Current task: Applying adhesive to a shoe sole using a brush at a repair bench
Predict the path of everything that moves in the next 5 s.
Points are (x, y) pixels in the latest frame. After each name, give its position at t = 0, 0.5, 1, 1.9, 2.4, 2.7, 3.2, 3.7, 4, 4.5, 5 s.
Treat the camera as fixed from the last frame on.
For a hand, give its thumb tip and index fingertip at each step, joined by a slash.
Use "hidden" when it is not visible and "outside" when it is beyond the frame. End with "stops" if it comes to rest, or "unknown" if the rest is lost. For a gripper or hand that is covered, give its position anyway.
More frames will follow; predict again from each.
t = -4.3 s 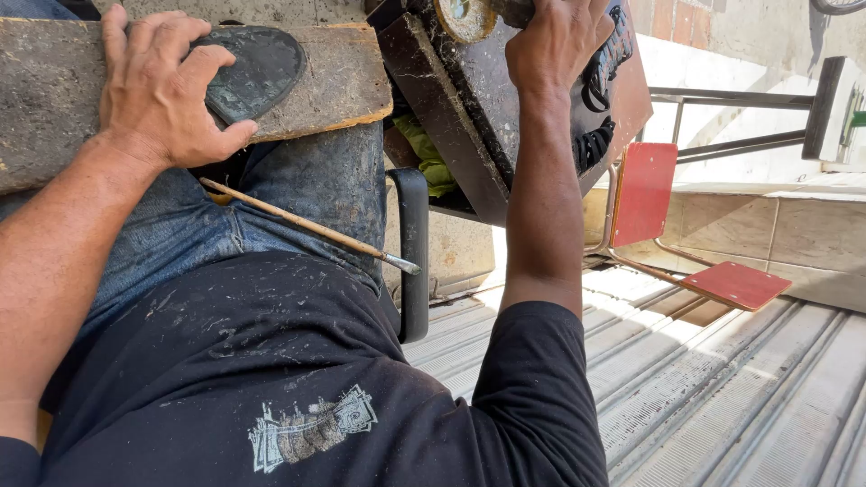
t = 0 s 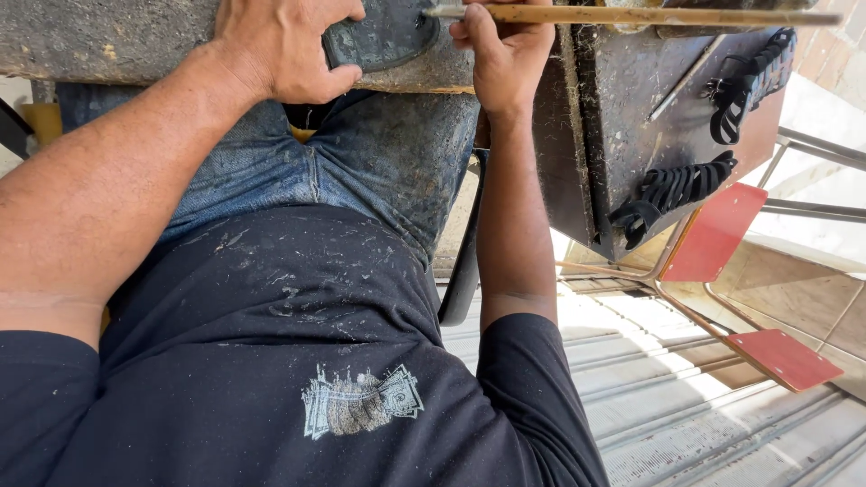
long wooden-handled brush: (629, 16) (565, 14) (571, 13) (614, 27) (621, 70) (619, 65) (624, 28) (669, 79) (830, 59) (797, 52) (591, 30)
black rubber sole piece: hidden hidden (380, 34) (380, 23) (384, 19) (381, 24) (380, 24) (383, 21) (381, 29) (382, 13) (363, 20)
right hand: (474, 4)/(480, 5) (464, 21)/(481, 34) (468, 12)/(485, 21) outside (453, 46)/(470, 57) (480, 13)/(496, 24) outside (499, 31)/(508, 36) outside outside/(720, 2) outside

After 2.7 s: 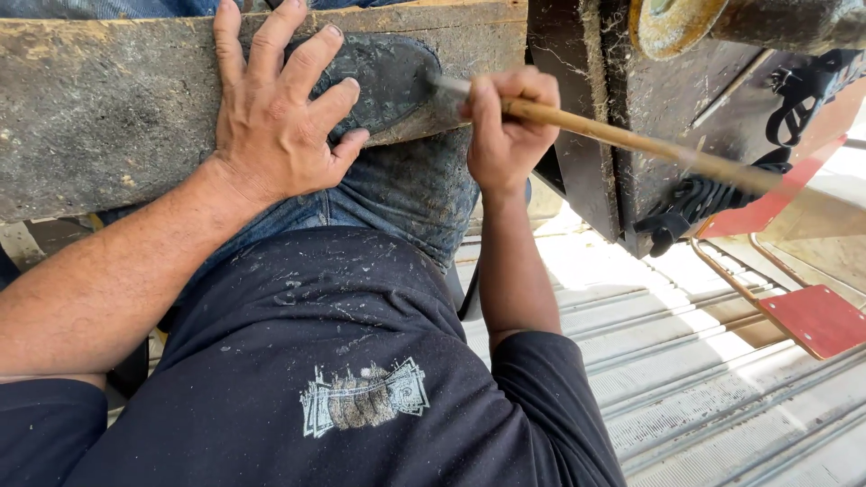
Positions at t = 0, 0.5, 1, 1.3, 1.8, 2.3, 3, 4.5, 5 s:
long wooden-handled brush: (636, 146) (644, 111) (687, 180) outside (861, 119) (605, 115) (529, 135) (633, 78) (648, 123)
black rubber sole piece: (377, 82) (377, 80) (378, 84) (379, 81) (376, 88) (357, 84) (323, 81) (361, 80) (360, 80)
left hand: (361, 137)/(349, 93) (361, 138)/(347, 94) (362, 131)/(342, 90) (355, 134)/(342, 77) (367, 135)/(335, 65) (352, 139)/(330, 113) (352, 133)/(329, 105) (356, 138)/(333, 105) (358, 140)/(335, 110)
right hand: (482, 78)/(500, 93) (463, 57)/(481, 60) (501, 112)/(511, 122) (723, 16)/(745, 23) (779, 22)/(778, 46) (439, 57)/(468, 60) (335, 68)/(357, 70) (424, 41)/(446, 51) (455, 62)/(471, 71)

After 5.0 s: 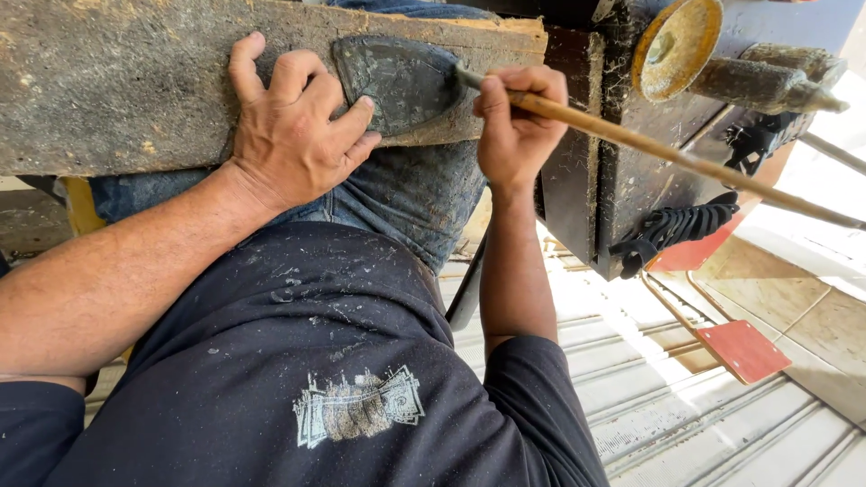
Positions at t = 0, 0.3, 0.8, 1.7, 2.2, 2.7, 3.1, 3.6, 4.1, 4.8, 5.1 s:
long wooden-handled brush: (656, 149) (654, 125) (572, 115) (681, 122) (820, 259) outside (747, 191) (628, 177) (607, 191) (487, 265) (504, 251)
black rubber sole piece: (394, 82) (392, 85) (355, 78) (396, 83) stops
left hand: (381, 139)/(366, 107) (383, 138)/(367, 105) (378, 123)/(362, 105) (382, 140)/(366, 106) (379, 120)/(355, 101) (369, 116)/(357, 107) (362, 117)/(359, 97) (360, 112)/(358, 99) (341, 97)/(364, 96) (330, 111)/(353, 104) (335, 104)/(348, 105)
right hand: (491, 78)/(507, 87) (461, 70)/(481, 76) (372, 58)/(391, 60) (505, 90)/(519, 95) (725, 111)/(738, 117) (710, 39)/(702, 59) (661, 125)/(677, 133) (500, 106)/(516, 111) (480, 102)/(494, 112) (393, 158)/(388, 172) (383, 150)/(390, 156)

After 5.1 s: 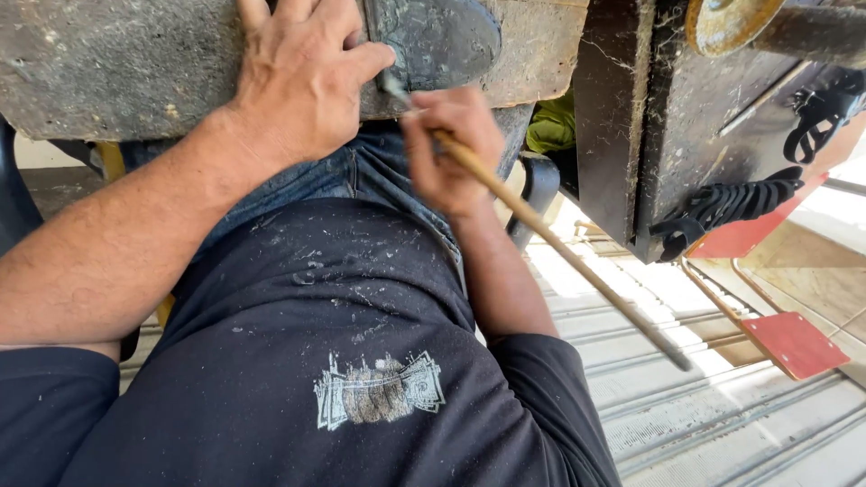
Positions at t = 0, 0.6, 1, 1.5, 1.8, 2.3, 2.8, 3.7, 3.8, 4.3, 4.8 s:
long wooden-handled brush: (537, 223) (623, 206) (668, 163) (712, 135) (651, 144) (532, 223) outside outside outside (647, 28) outside
black rubber sole piece: (429, 39) (428, 44) (429, 37) (429, 40) (429, 39) (432, 36) (428, 34) (430, 30) (434, 26) (401, 42) (392, 44)
left hand: (361, 67)/(374, 69) (356, 68)/(374, 72) (373, 62)/(390, 61) (378, 76)/(387, 66) (376, 80)/(388, 66) (350, 69)/(384, 61) (380, 77)/(383, 63) (388, 77)/(376, 58) (390, 79)/(369, 48) (381, 78)/(348, 55) (379, 76)/(343, 60)
right hand: (410, 115)/(418, 122) (487, 87)/(495, 104) (507, 56)/(515, 74) (546, 49)/(562, 66) (476, 89)/(492, 105) (413, 119)/(408, 133) (776, 40)/(805, 41) outside outside (409, 11)/(428, 12) outside

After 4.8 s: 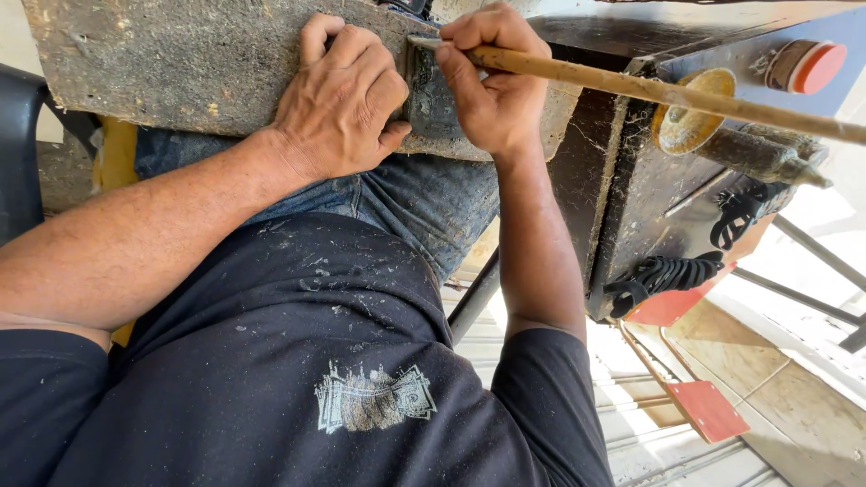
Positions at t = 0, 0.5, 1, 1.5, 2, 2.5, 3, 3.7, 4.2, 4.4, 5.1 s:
long wooden-handled brush: (649, 89) (641, 126) (659, 68) (649, 98) (658, 80) (548, 60) (636, 102) (813, 256) (832, 214) (799, 231) (643, 193)
black rubber sole piece: (428, 92) (425, 84) (441, 86) (435, 89) (439, 90) (428, 78) (435, 77) (460, 102) stops
left hand: (408, 115)/(385, 96) (378, 115)/(380, 100) (409, 120)/(385, 95) (407, 120)/(384, 97) (405, 119)/(384, 98) (374, 127)/(380, 103) (365, 101)/(374, 101) (402, 148)/(431, 58) (408, 133)/(424, 44) (406, 134)/(425, 47) (409, 133)/(427, 56)
right hand: (443, 45)/(458, 50) (446, 95)/(451, 105) (478, 38)/(501, 48) (460, 63)/(468, 74) (476, 36)/(492, 40) (441, 111)/(445, 111) (452, 124)/(451, 134) (723, 149)/(737, 152) (726, 112)/(725, 127) (739, 132)/(737, 142) (526, 119)/(539, 127)

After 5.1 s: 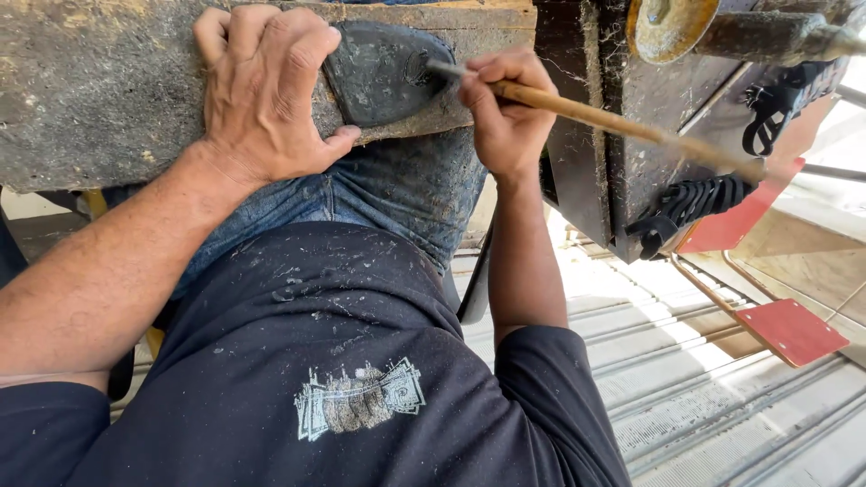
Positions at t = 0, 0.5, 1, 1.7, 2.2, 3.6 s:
long wooden-handled brush: (616, 123) (616, 141) (606, 128) (609, 149) (590, 150) (863, 113)
right hand: (467, 75)/(482, 81) (453, 78)/(461, 89) (420, 92)/(434, 96) (454, 103)/(466, 118) (436, 83)/(448, 95) (688, 4)/(697, 35)

